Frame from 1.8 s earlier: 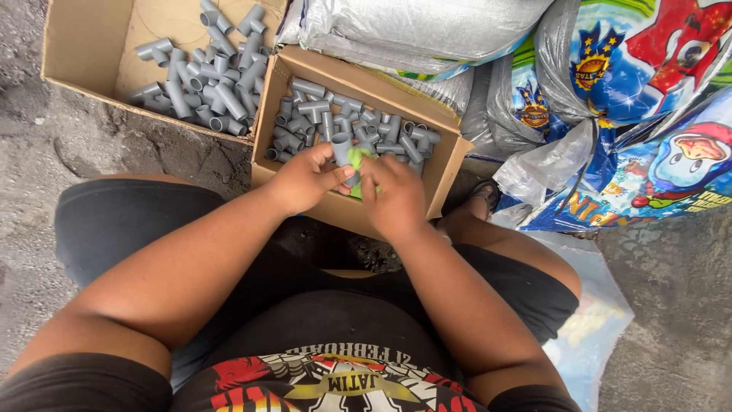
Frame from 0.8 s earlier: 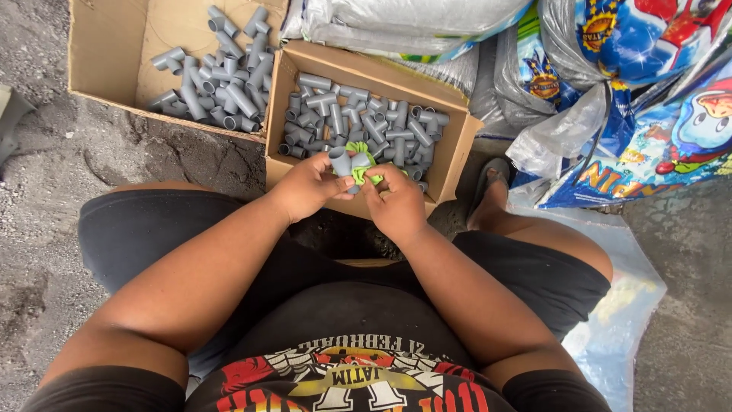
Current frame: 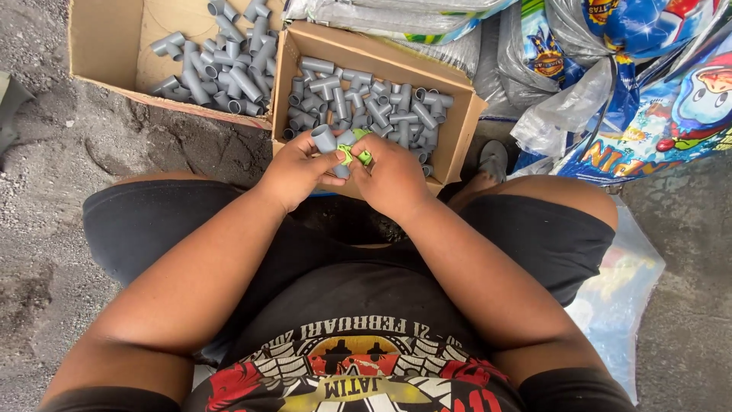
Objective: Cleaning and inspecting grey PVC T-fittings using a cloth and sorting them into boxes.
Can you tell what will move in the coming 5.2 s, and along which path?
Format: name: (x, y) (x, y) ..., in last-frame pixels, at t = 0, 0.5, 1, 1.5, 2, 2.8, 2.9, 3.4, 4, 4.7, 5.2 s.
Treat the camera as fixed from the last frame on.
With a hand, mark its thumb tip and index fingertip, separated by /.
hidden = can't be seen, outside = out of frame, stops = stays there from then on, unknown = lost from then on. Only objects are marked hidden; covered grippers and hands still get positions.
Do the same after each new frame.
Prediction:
green cloth: (356, 150) (365, 139) (380, 148) (358, 135) (386, 116) (406, 105) (408, 102) (407, 106) (398, 115) (414, 87) (472, 58)
grey PVC T-fitting: (332, 150) (342, 131) (358, 140) (337, 136) (358, 91) (380, 116) (382, 118) (377, 112) (377, 113) (249, 80) (256, 84)
left hand: (343, 154)/(341, 137) (353, 137)/(351, 120) (369, 144)/(369, 131) (344, 141)/(347, 130) (367, 86)/(370, 83) (390, 113)/(393, 112) (391, 115)/(393, 115) (385, 109)/(388, 109) (385, 118)/(385, 94) (255, 72)/(239, 80) (352, 151)/(347, 141)
right hand: (354, 160)/(356, 150) (365, 146)/(365, 135) (379, 152)/(381, 144) (356, 137)/(352, 125) (380, 89)/(382, 70) (405, 103)/(403, 96) (406, 104)/(404, 99) (409, 94)/(410, 84) (405, 99)/(395, 93) (461, 58)/(459, 48) (523, 28)/(525, 24)

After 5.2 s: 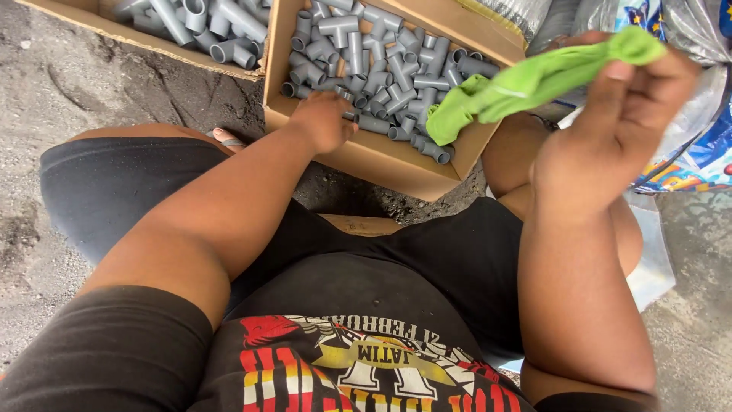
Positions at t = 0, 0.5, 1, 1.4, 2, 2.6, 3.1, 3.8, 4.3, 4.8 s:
green cloth: (526, 86) (470, 93) (471, 84) (461, 90) (432, 109) (453, 141) (402, 152) (397, 162) (400, 152) (415, 145)
grey PVC T-fitting: hidden hidden hidden hidden (369, 70) (360, 143) (340, 138) (363, 135) (381, 135) (378, 130)
left hand: (354, 126)/(351, 107) (366, 124)/(356, 97) (346, 115)/(355, 91) (348, 113)/(352, 100) (381, 83)/(377, 76) (358, 131)/(369, 135) (327, 128)/(343, 122) (353, 124)/(367, 107) (372, 133)/(381, 118) (369, 129)/(385, 116)
right hand: (621, 62)/(627, 54) (509, 76)/(506, 69) (504, 74)/(499, 69) (491, 75)/(482, 77) (442, 90)/(440, 78) (383, 149)/(385, 146) (372, 147)/(366, 142) (385, 141)/(386, 132) (411, 129)/(413, 119) (392, 153)/(385, 142)

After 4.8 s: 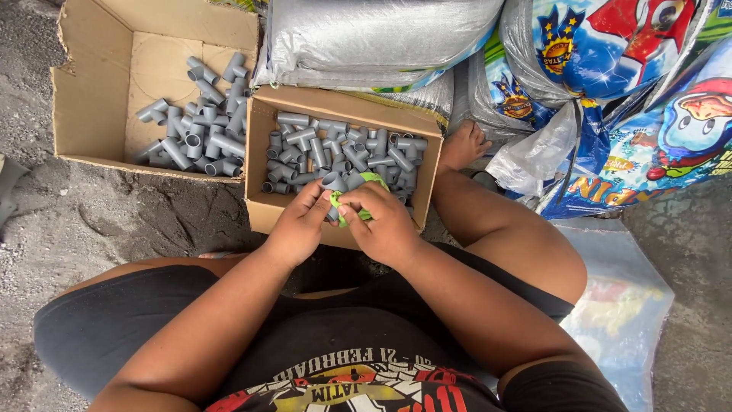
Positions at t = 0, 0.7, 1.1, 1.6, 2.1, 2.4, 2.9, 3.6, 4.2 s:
green cloth: (360, 195) (341, 202) (366, 190) (342, 204) (347, 200) (346, 199) (348, 192) (347, 191) (344, 198)
grey PVC T-fitting: (335, 192) (325, 189) (325, 192) (329, 195) (327, 195) (327, 196) (325, 196) (323, 203) (317, 206)
left hand: (327, 192)/(340, 182) (316, 180)/(330, 175) (320, 190)/(331, 182) (321, 193)/(331, 185) (323, 193)/(332, 182) (324, 199)/(329, 183) (320, 206)/(322, 184) (316, 211)/(317, 190) (302, 212)/(314, 196)
right hand: (345, 204)/(338, 197) (339, 189)/(339, 182) (333, 204)/(332, 198) (351, 189)/(352, 183) (344, 196)/(347, 189) (344, 199)/(349, 193) (348, 195)/(345, 190) (341, 195)/(345, 188) (340, 205)/(340, 195)

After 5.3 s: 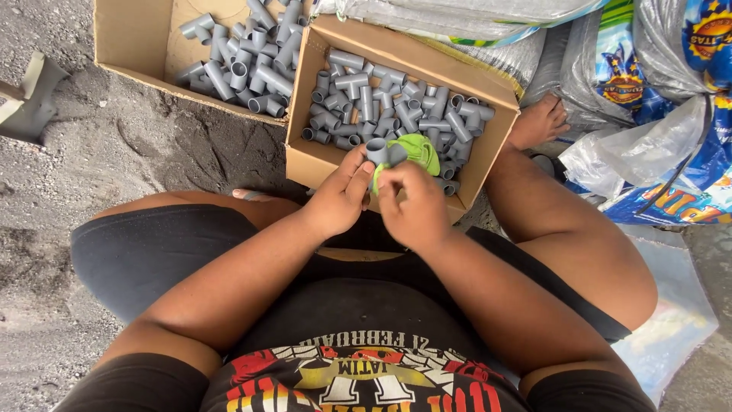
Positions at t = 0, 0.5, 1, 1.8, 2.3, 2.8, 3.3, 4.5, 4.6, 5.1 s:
green cloth: (412, 154) (410, 151) (409, 161) (394, 158) (381, 170) (393, 166) (398, 165) (400, 164) stops
grey PVC T-fitting: (380, 156) (376, 157) (374, 165) (376, 129) (366, 137) (360, 155) (358, 164) (349, 177) (347, 172) (357, 183)
left hand: (366, 162)/(382, 148) (366, 163)/(378, 146) (367, 170)/(377, 144) (366, 135)/(376, 105) (355, 150)/(371, 116) (348, 169)/(348, 148) (351, 179)/(340, 159) (356, 181)/(354, 165) (352, 176)/(351, 166) (363, 195)/(360, 165)
right hand: (383, 180)/(382, 180) (393, 168)/(389, 162) (380, 198)/(392, 149) (382, 175)/(407, 113) (388, 170)/(393, 122) (369, 187)/(354, 169) (375, 187)/(366, 164) (368, 185)/(363, 168) (368, 185)/(361, 167) (376, 176)/(376, 149)

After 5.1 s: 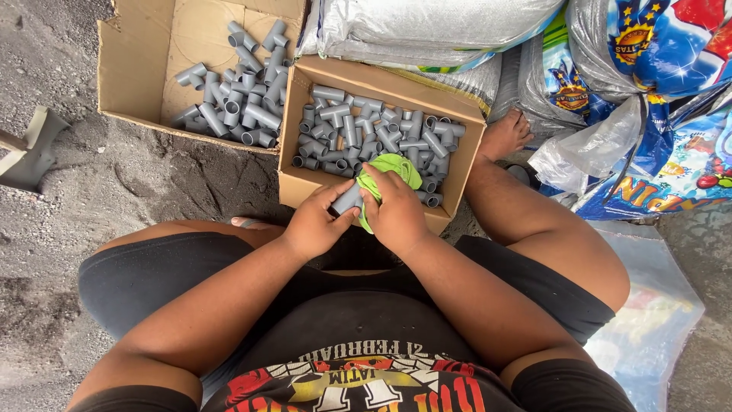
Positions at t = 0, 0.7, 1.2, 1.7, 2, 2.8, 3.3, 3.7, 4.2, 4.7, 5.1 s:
grey PVC T-fitting: (349, 198) (347, 196) (347, 192) (354, 183) (351, 189) (351, 192) (354, 192) stops
left hand: (355, 209)/(350, 182) (353, 205)/(344, 185) (352, 200)/(346, 177) (347, 201)/(343, 173) (356, 198)/(343, 178) (352, 204)/(344, 183) (354, 204)/(349, 185) (355, 203)/(349, 185) (357, 202)/(356, 191) (350, 202)/(353, 194) (350, 200)/(351, 197)
right hand: (366, 190)/(363, 165) (356, 200)/(346, 187) (364, 192)/(353, 182) (353, 201)/(339, 195) (362, 197)/(348, 181) (361, 193)/(353, 180) (375, 185)/(368, 172) (360, 196)/(352, 182) (373, 183)/(367, 175) (364, 194)/(360, 184) (366, 188)/(361, 181)

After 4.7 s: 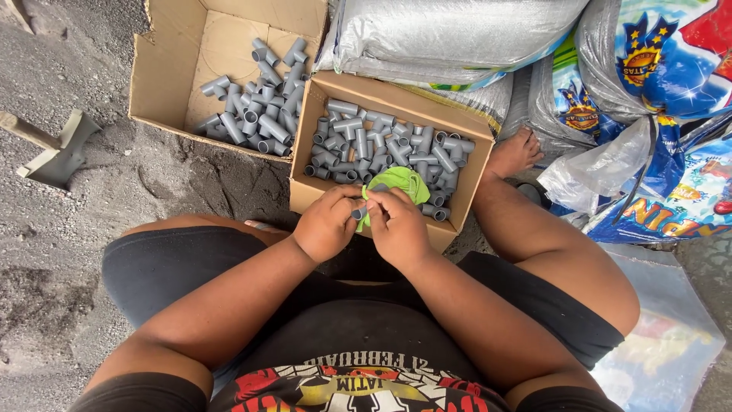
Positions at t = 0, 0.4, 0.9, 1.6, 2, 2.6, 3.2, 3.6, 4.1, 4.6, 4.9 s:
grey PVC T-fitting: (367, 203) (363, 204) (364, 208) (370, 184) (367, 175) (386, 190) (382, 193) (369, 189) (347, 187) (353, 184) (353, 193)
left hand: (357, 210)/(360, 202) (356, 208)/(358, 204) (361, 209)/(363, 210) (362, 192)/(362, 186) (368, 178)/(352, 167) (369, 181)/(371, 187) (372, 192)/(388, 175) (368, 198)/(367, 174) (352, 198)/(344, 171) (356, 199)/(345, 161) (369, 213)/(359, 186)
right hand: (371, 203)/(367, 193) (373, 197)/(369, 190) (378, 195)/(375, 190) (374, 189)/(369, 178) (395, 186)/(396, 164) (375, 197)/(389, 175) (380, 196)/(397, 182) (376, 195)/(375, 199) (360, 201)/(356, 197) (373, 196)/(373, 190) (373, 193)/(373, 186)

